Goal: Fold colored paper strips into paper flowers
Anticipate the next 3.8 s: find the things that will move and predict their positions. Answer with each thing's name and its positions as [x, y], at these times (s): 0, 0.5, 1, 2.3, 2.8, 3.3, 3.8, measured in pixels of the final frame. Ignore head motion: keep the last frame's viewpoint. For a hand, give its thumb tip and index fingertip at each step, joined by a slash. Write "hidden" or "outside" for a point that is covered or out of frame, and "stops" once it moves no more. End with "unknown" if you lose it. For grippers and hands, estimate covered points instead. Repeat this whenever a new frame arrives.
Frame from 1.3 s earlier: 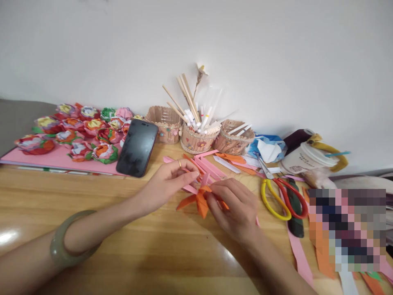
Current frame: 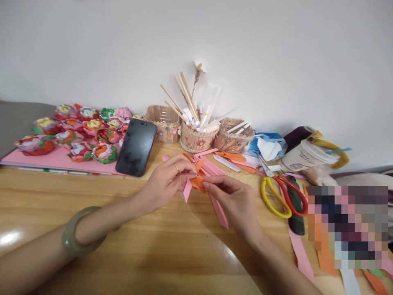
orange and pink folded paper flower: [197, 182] [198, 180] [195, 177] [204, 194] [202, 196] [199, 198] [198, 198]
left hand: [193, 173]/[195, 178] [190, 172]/[194, 175] [187, 165]/[186, 165] [197, 186]/[197, 187] [195, 189]/[195, 186] [194, 185]/[193, 188] [192, 183]/[191, 186]
right hand: [204, 183]/[202, 181] [204, 184]/[205, 185] [225, 168]/[222, 165] [211, 179]/[216, 183] [216, 194]/[205, 184] [211, 198]/[197, 194] [212, 201]/[198, 199]

